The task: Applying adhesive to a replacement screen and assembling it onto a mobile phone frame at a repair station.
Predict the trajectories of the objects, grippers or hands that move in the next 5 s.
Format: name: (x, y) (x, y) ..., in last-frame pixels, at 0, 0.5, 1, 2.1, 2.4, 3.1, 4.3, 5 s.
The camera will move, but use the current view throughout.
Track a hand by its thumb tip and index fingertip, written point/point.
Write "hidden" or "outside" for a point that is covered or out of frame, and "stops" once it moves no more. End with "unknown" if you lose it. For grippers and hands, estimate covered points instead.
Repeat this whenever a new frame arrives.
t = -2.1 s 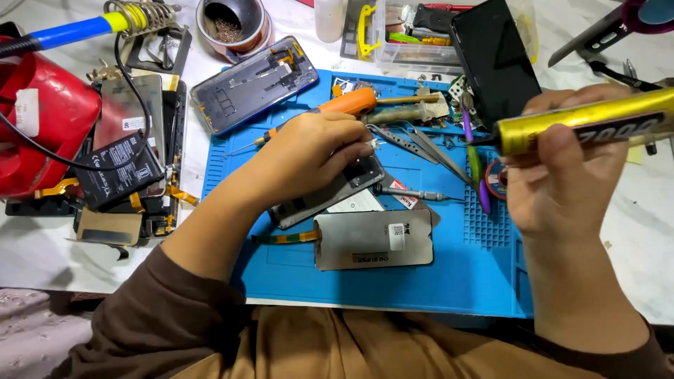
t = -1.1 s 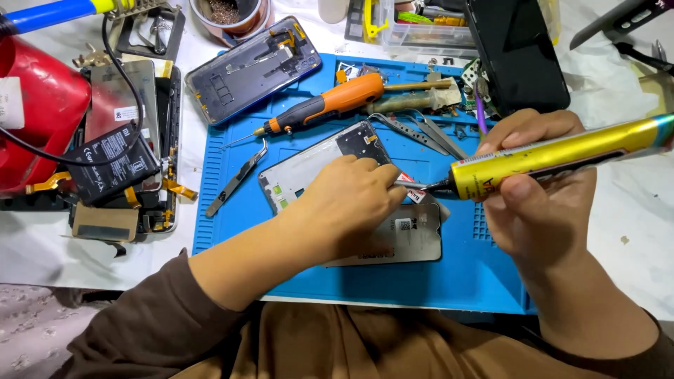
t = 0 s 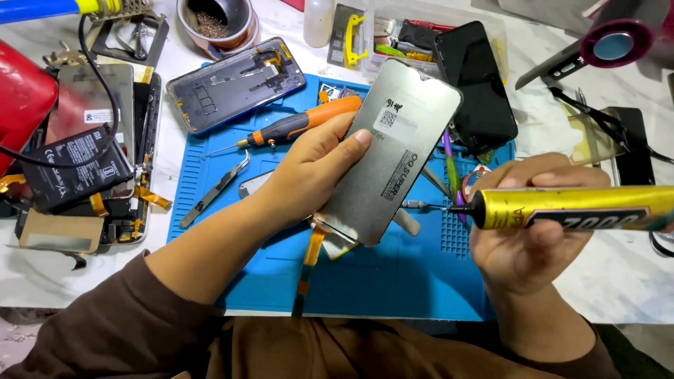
yellow T-7000 glue tube: (584, 208) (530, 226) (516, 226) (517, 226) (520, 226) (532, 218) (562, 191) (581, 177)
replacement phone screen with orange flex cable: (388, 153) (386, 150) (385, 151) (386, 154) (385, 155) (387, 157) (391, 165) (395, 168)
left hand: (366, 134)/(389, 136) (363, 130)/(386, 129) (363, 130)/(385, 127) (364, 133)/(386, 132) (363, 133)/(385, 132) (366, 135)/(387, 134) (375, 141)/(393, 142) (377, 145)/(396, 144)
right hand: (550, 226)/(543, 185) (466, 246)/(475, 209) (449, 244)/(461, 209) (449, 243)/(463, 208) (450, 239)/(463, 206) (459, 228)/(475, 199) (492, 194)/(505, 175) (510, 175)/(530, 161)

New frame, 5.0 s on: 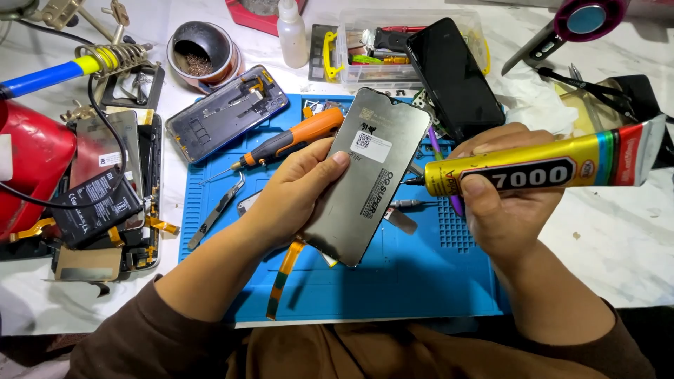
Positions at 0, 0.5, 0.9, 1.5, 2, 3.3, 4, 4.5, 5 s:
yellow T-7000 glue tube: (537, 165) (549, 155) (558, 147) (571, 139) (581, 132) (595, 140) (579, 149) stops
replacement phone screen with orange flex cable: (365, 177) (366, 179) (367, 180) (371, 184) (371, 184) (383, 192) (394, 214) (394, 210) (393, 206)
left hand: (345, 158)/(369, 153) (347, 159)/(370, 155) (348, 161)/(371, 157) (351, 165)/(373, 161) (351, 165)/(375, 161) (365, 185)/(345, 201) (377, 210)/(351, 219) (374, 204)/(346, 216) (372, 200)/(344, 212)
right hand: (470, 172)/(488, 155) (485, 160)/(506, 145) (498, 148)/(522, 135) (507, 137)/(523, 129) (519, 126)/(545, 118) (531, 135)/(554, 125) (512, 147)/(532, 135) stops

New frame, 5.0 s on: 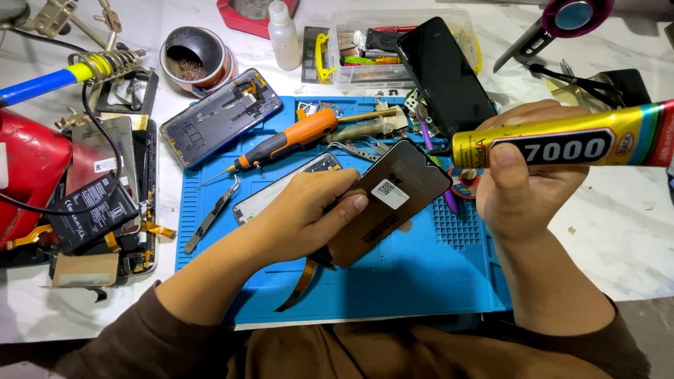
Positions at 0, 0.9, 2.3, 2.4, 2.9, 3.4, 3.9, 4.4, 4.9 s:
yellow T-7000 glue tube: (567, 142) (570, 141) (542, 86) (517, 103) (412, 176) (433, 184) (463, 181) (463, 166) (461, 161)
replacement phone screen with orange flex cable: (383, 203) (379, 195) (300, 103) (293, 96) (331, 120) (346, 201) (343, 196) (311, 133) (303, 130)
left hand: (362, 198)/(335, 211) (357, 191)/(341, 205) (304, 128)/(296, 112) (300, 125)/(288, 105) (354, 159)/(336, 143) (314, 142)/(344, 176) (337, 210)/(332, 198) (318, 141)/(313, 128) (312, 138)/(309, 125)
right hand: (501, 142)/(519, 128) (504, 138)/(524, 127) (554, 94)/(516, 77) (524, 117)/(513, 87) (412, 193)/(387, 167) (429, 213)/(402, 181) (456, 218)/(428, 183) (434, 191)/(437, 155) (429, 182)/(433, 152)

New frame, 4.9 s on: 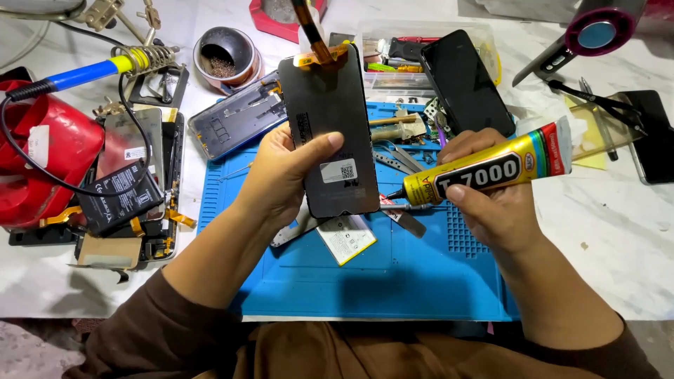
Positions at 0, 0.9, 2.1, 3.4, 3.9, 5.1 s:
yellow T-7000 glue tube: (482, 168) (481, 165) (488, 159) (510, 146) (527, 142) (575, 145)
replacement phone screen with orange flex cable: (329, 132) (332, 136) (349, 151) (361, 169) (363, 175) (370, 187)
left hand: (338, 139)/(334, 127) (341, 144)/(338, 128) (364, 156)/(356, 149) (368, 180)/(361, 172) (365, 190)/(359, 183) (371, 206)/(363, 201)
right hand: (450, 187)/(455, 159) (443, 182)/(451, 158) (449, 168)/(461, 145) (464, 153)/(478, 134) (481, 143)/(497, 126) (533, 146)/(552, 125)

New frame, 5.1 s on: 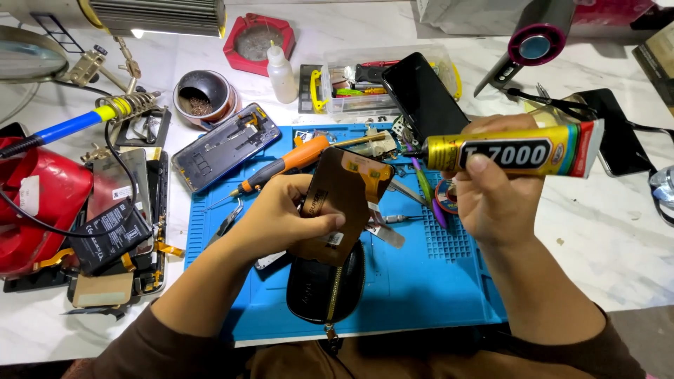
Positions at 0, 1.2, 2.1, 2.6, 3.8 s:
yellow T-7000 glue tube: (510, 152) (502, 185) (502, 186) (505, 188) (513, 183)
replacement phone screen with orange flex cable: (339, 205) (352, 222) (357, 224) (355, 224) (346, 209)
left hand: (342, 223)/(334, 219) (349, 236)/(337, 241) (355, 242)/(324, 242) (355, 242)/(329, 244) (348, 225)/(329, 232)
right hand: (474, 156)/(489, 135) (456, 189)/(480, 164) (455, 193)/(471, 167) (456, 194)/(474, 165) (464, 190)/(480, 164)

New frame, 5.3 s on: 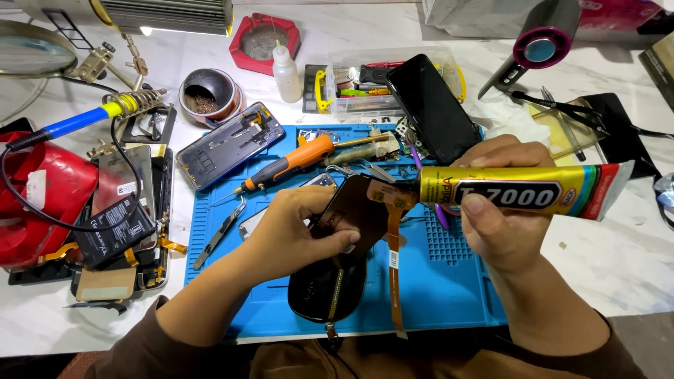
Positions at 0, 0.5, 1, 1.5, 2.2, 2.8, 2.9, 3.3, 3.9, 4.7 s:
yellow T-7000 glue tube: (520, 189) (531, 188) (530, 188) (533, 185) (541, 158) (523, 165) (514, 164) (450, 162) (435, 175) (434, 176)
replacement phone screen with orange flex cable: (353, 219) (347, 210) (349, 213) (348, 210) (320, 240) (318, 269) stops
small white glue cap: hidden hidden hidden hidden hidden (325, 188) (325, 188) (328, 185) (343, 203) (342, 202)
left hand: (355, 234)/(334, 237) (349, 226)/(334, 232) (353, 229)/(337, 233) (350, 226)/(331, 233) (312, 252)/(307, 250) (330, 279)/(323, 222) (322, 199)/(333, 190) (333, 193)/(319, 180) (334, 208)/(338, 198) (335, 207)/(336, 200)
right hand: (466, 195)/(485, 167) (474, 190)/(496, 163) (476, 192)/(496, 166) (477, 190)/(499, 163) (491, 159)/(518, 138) (481, 169)/(504, 147) (475, 171)/(493, 149) (443, 174)/(433, 146) (418, 194)/(413, 167) (418, 194)/(414, 169)

